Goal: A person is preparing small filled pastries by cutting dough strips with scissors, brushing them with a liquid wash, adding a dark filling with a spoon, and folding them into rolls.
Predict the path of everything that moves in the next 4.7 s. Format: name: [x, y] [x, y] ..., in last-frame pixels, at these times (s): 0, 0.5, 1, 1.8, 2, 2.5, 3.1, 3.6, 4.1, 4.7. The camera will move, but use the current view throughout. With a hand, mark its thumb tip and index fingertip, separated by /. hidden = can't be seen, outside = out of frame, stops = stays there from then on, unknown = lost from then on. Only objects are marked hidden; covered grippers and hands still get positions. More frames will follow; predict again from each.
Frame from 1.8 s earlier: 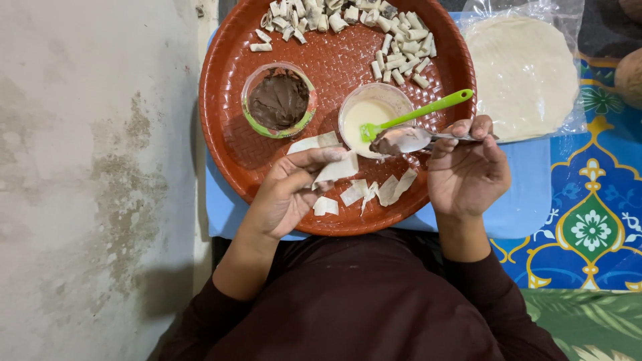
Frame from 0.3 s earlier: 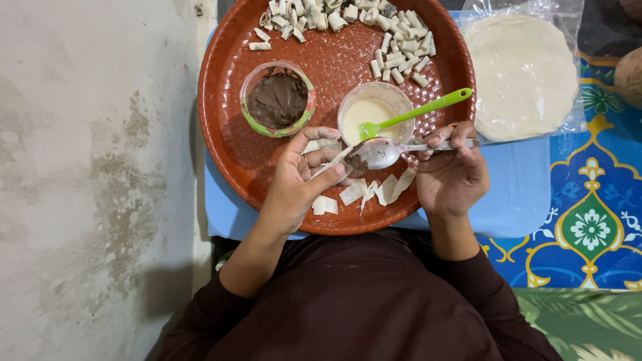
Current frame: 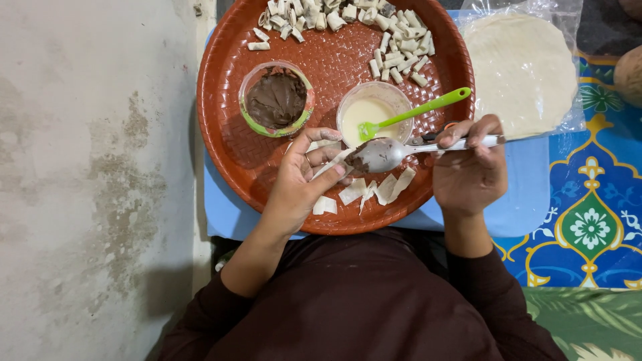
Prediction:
metal spoon: [411, 150] [446, 142] [323, 85] [315, 81] stops
white pastry dough strip: [336, 160] [341, 168] [344, 174] [342, 172] [345, 167] [346, 162] [349, 168] [349, 175] [350, 176] [357, 176]
right hand: [484, 147]/[483, 142] [526, 129]/[528, 126] [371, 71]/[368, 69] [425, 64]/[448, 6] [442, 63]/[495, 4] [357, 168]/[364, 154] [364, 150]/[364, 146] [368, 160]/[364, 159] [374, 160]/[362, 168] [373, 166]/[357, 168]

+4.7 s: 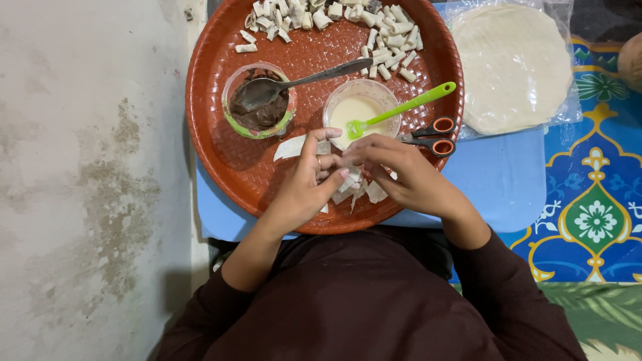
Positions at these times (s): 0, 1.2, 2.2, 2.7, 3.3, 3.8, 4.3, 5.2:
white pastry dough strip: [350, 172] [351, 160] [351, 159] [352, 159] [355, 157] [353, 157] [351, 159] [353, 177]
left hand: [345, 171]/[337, 133] [341, 149]/[350, 160] [349, 156]/[347, 149] [350, 157]/[349, 152] [346, 157]/[346, 149] [343, 154]/[344, 135] [350, 162]/[342, 127] [357, 183]/[329, 117]
right hand: [365, 163]/[349, 165] [363, 159]/[357, 165] [358, 159]/[359, 157] [359, 164]/[364, 160] [360, 159]/[362, 161] [360, 158]/[366, 161] [362, 155]/[363, 159] [357, 185]/[348, 166]

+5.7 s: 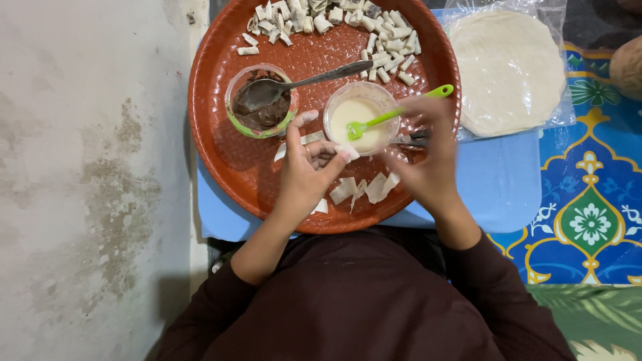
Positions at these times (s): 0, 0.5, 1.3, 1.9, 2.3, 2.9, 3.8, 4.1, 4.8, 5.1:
green silicone brush: [398, 111] [398, 106] [402, 121] [414, 115] [403, 105] stops
white pastry dough strip: [346, 152] [338, 152] [333, 152] [334, 153] [340, 155] [352, 149] [356, 150] [356, 148] [357, 148] [355, 140]
left hand: [346, 156]/[309, 118] [332, 156]/[312, 129] [330, 155]/[308, 129] [332, 155]/[311, 128] [342, 156]/[321, 130] [350, 154]/[329, 124] [355, 155]/[328, 123] [355, 154]/[329, 122] [356, 156]/[331, 122] [349, 139]/[324, 110]
right hand: [373, 140]/[399, 104] [404, 103]/[429, 73] [429, 101]/[425, 100] [435, 98]/[433, 95] [425, 110]/[470, 102] [349, 165]/[358, 151] [361, 155]/[362, 151] [362, 155]/[366, 151] [363, 150]/[366, 148] [354, 143]/[360, 135]

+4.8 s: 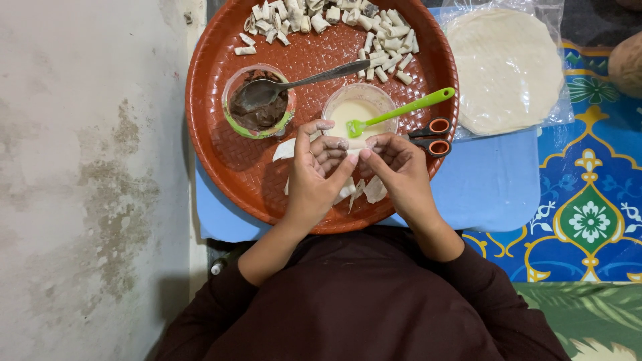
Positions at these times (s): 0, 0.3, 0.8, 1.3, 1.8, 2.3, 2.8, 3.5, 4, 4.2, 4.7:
white pastry dough strip: [356, 149] [354, 142] [355, 118] [355, 117] [355, 119] [356, 121] stops
left hand: [355, 158]/[330, 123] [348, 141]/[323, 111] [351, 124]/[328, 95] [351, 121]/[331, 97] [352, 122]/[330, 95] [352, 124]/[330, 96] [352, 124]/[333, 98] [354, 125]/[344, 99] [354, 126]/[341, 98] [351, 126]/[336, 95] [352, 126]/[333, 93]
right hand: [363, 151]/[365, 149] [353, 144]/[359, 136] [357, 123]/[363, 116] [358, 122]/[363, 113] [354, 126]/[363, 116] [356, 127]/[365, 117] [360, 127]/[365, 120] [360, 137]/[369, 124] [361, 134]/[373, 128] [361, 129]/[369, 126] [352, 139]/[358, 113]

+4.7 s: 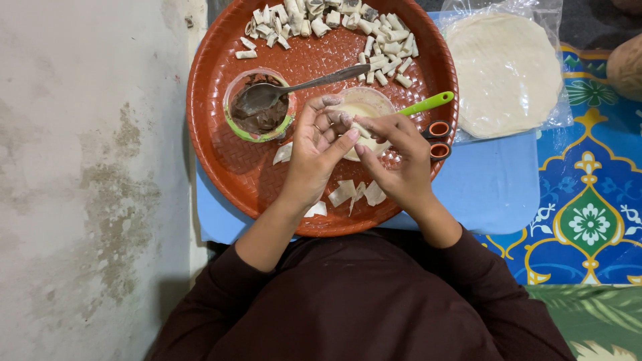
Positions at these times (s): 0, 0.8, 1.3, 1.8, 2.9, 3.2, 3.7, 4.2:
white pastry dough strip: [360, 129] [359, 132] [358, 131] [359, 134] [362, 139] [366, 140] stops
left hand: [355, 131]/[337, 98] [354, 133]/[340, 100] [354, 134]/[342, 101] [355, 136]/[341, 103] [365, 137]/[351, 110] [369, 143]/[352, 105] [369, 148]/[350, 103] [368, 152]/[351, 110]
right hand: [355, 143]/[361, 118] [389, 134]/[371, 119] [396, 139]/[362, 136] [405, 136]/[367, 136] [362, 148]/[384, 118] [366, 143]/[393, 105] [360, 151]/[392, 100] [363, 150]/[397, 105]

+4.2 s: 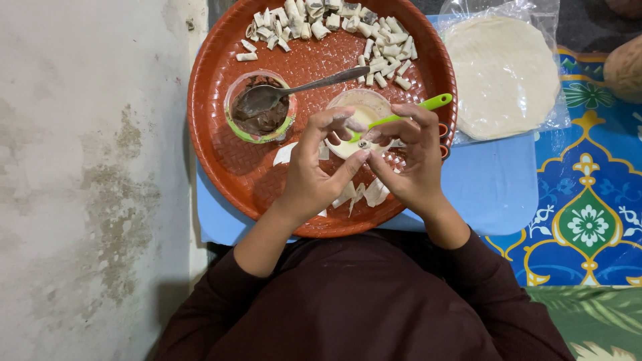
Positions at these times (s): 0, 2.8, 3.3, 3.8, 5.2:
white pastry dough strip: [364, 144] [420, 70] stops
right hand: [364, 150]/[398, 105] [444, 21]/outside [336, 149]/[319, 131] [390, 115]/[397, 100] [536, 123]/[578, 106]

